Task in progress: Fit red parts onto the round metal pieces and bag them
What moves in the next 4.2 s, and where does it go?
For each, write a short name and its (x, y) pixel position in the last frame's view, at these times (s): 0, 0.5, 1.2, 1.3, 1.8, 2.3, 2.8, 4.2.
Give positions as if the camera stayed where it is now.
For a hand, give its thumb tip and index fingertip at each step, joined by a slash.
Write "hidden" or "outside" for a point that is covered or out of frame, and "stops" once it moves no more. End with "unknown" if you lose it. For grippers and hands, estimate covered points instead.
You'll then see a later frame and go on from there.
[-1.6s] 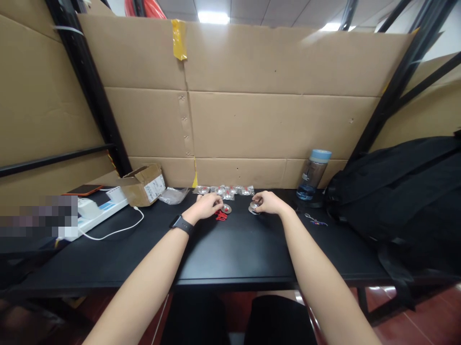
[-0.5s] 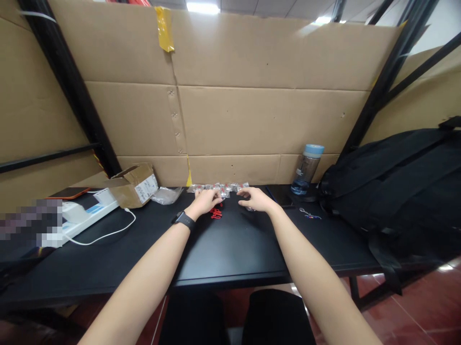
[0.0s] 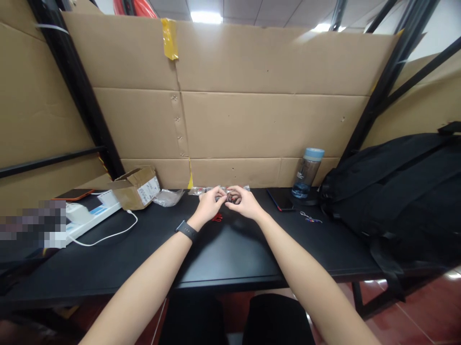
round metal disc: (230, 197) (234, 199) (249, 207) stops
clear plastic bag: (224, 195) (224, 195) (224, 195) (224, 195) (224, 200) (229, 201) (240, 203) (236, 188)
right hand: (227, 204)/(226, 192) (233, 208)/(230, 194) (251, 215)/(248, 203) (248, 209)/(245, 200) (226, 206)/(222, 196) (235, 197)/(231, 199) (245, 194)/(241, 195) (249, 181)/(247, 180)

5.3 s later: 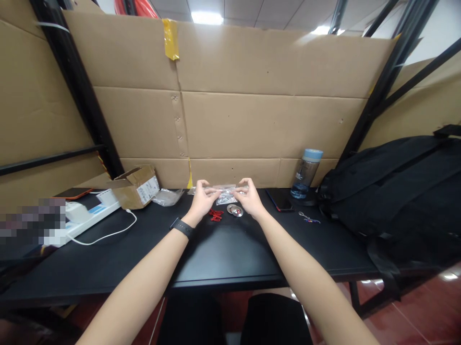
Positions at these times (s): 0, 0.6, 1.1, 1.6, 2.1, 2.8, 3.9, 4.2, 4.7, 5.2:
clear plastic bag: (225, 194) (227, 195) (226, 189) (184, 181) (171, 193) stops
round metal disc: (233, 208) (233, 208) (233, 208) (233, 208) (234, 209) (232, 198) (249, 203) (250, 208) stops
left hand: (221, 192)/(212, 185) (225, 202)/(229, 189) (226, 201)/(227, 192) (182, 178)/(184, 179) (171, 197)/(171, 198) (227, 199)/(228, 200) (212, 204)/(213, 208) (212, 206)/(212, 209) (221, 203)/(227, 204) (233, 205)/(235, 203)
right hand: (234, 193)/(236, 186) (234, 196)/(230, 187) (227, 196)/(226, 185) (230, 200)/(227, 187) (235, 218)/(229, 203) (227, 206)/(226, 189) (248, 208)/(246, 198) (249, 214)/(246, 204) (235, 206)/(232, 206) (234, 202)/(232, 199)

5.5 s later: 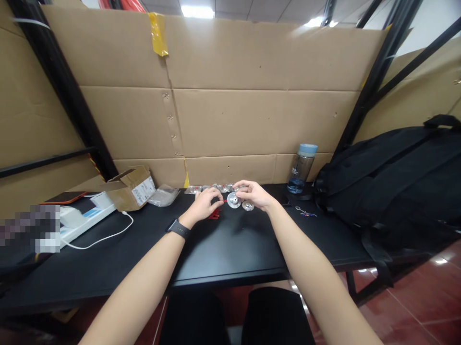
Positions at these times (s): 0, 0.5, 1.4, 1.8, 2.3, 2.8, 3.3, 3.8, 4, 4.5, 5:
round metal disc: (234, 200) (247, 205) stops
clear plastic bag: (239, 187) (239, 187) (251, 191) (249, 188) (244, 189) (247, 177) (219, 189) (219, 198) (216, 197) (221, 192) (166, 181)
left hand: (223, 202)/(223, 202) (212, 205)/(211, 207) (215, 203)/(214, 206) (217, 203)/(217, 205) (219, 203)/(219, 205) (219, 202)/(220, 201) (222, 188)/(223, 188) (219, 193)/(218, 189) (209, 191)/(211, 186) (222, 200)/(224, 189) (169, 181)/(174, 179)
right hand: (237, 195)/(233, 189) (249, 200)/(249, 197) (249, 194)/(250, 192) (255, 182)/(252, 183) (248, 180)/(245, 182) (256, 171)/(255, 170) (229, 191)/(231, 179) (226, 195)/(227, 195) (227, 197)/(228, 198) (223, 195)/(226, 196) (231, 195)/(230, 193)

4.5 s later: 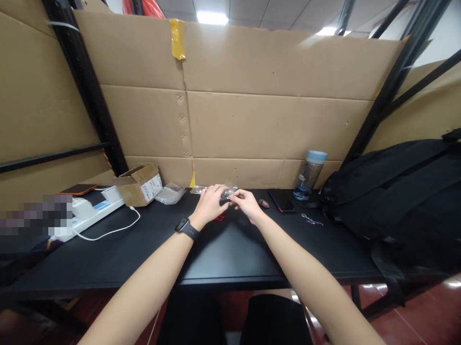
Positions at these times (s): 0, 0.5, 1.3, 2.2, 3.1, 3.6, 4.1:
clear plastic bag: (228, 195) (174, 179) (173, 191) (170, 192) stops
round metal disc: (264, 203) (263, 202) (261, 202) (234, 195) (250, 202) (251, 210) hidden
round metal disc: (245, 197) (245, 197) (245, 197) (245, 197) (245, 197) (245, 199) (230, 203)
left hand: (228, 202)/(230, 192) (176, 180)/(181, 178) (171, 189)/(175, 185) (228, 197)/(229, 198) (219, 205)/(214, 208) (219, 198)/(219, 202) (229, 204)/(229, 205)
right hand: (229, 197)/(231, 199) (236, 197)/(235, 196) (262, 207)/(258, 200) (229, 202)/(234, 188) (246, 203)/(246, 200) (245, 196)/(241, 197) (232, 200)/(231, 199)

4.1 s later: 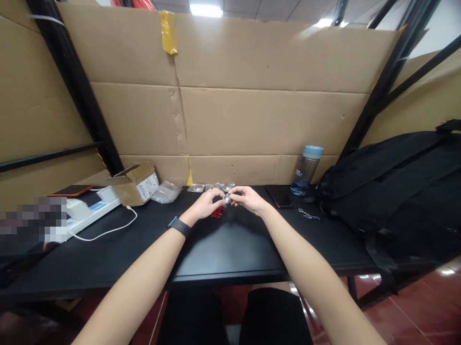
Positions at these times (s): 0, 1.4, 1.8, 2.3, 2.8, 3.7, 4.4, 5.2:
round metal disc: (227, 199) hidden (249, 204) (249, 204) hidden hidden hidden hidden
clear plastic bag: (228, 187) (226, 188) (237, 192) (219, 161) (216, 186) (220, 186) (221, 190) (225, 191)
left hand: (227, 200)/(227, 202) (222, 203)/(225, 204) (217, 201)/(223, 203) (227, 195)/(231, 191) (217, 188)/(213, 180) (214, 191)/(216, 181) (216, 188)/(211, 183) (227, 203)/(230, 190)
right hand: (229, 197)/(228, 195) (229, 190)/(227, 189) (240, 182)/(239, 185) (232, 158)/(232, 159) (220, 187)/(226, 179) (228, 189)/(223, 181) (228, 190)/(234, 174) (229, 189)/(232, 191)

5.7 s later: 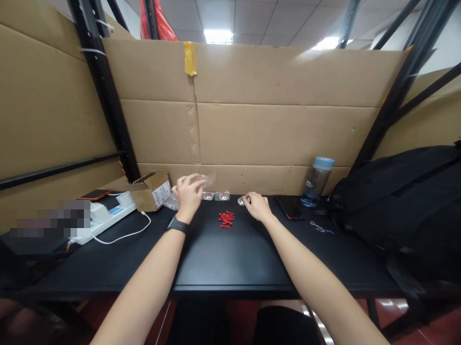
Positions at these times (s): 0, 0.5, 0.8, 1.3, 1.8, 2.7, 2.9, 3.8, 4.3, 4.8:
clear plastic bag: (203, 181) (183, 198) (183, 198) (179, 198) stops
left hand: (201, 185)/(206, 183) (180, 197)/(183, 194) (180, 196)/(184, 191) (229, 200)/(229, 199) (229, 205)/(229, 206) (228, 210)/(228, 212) (229, 210)/(229, 212) (233, 213)/(233, 215) (235, 208)/(236, 202) (235, 208)/(234, 205)
right hand: (245, 198)/(245, 200) (245, 207)/(242, 206) (243, 210)/(244, 206) (237, 207)/(237, 195) (237, 213)/(234, 201) (246, 207)/(242, 203) (245, 210)/(238, 206) (240, 212)/(241, 213) (237, 206)/(235, 208) (233, 205)/(235, 206)

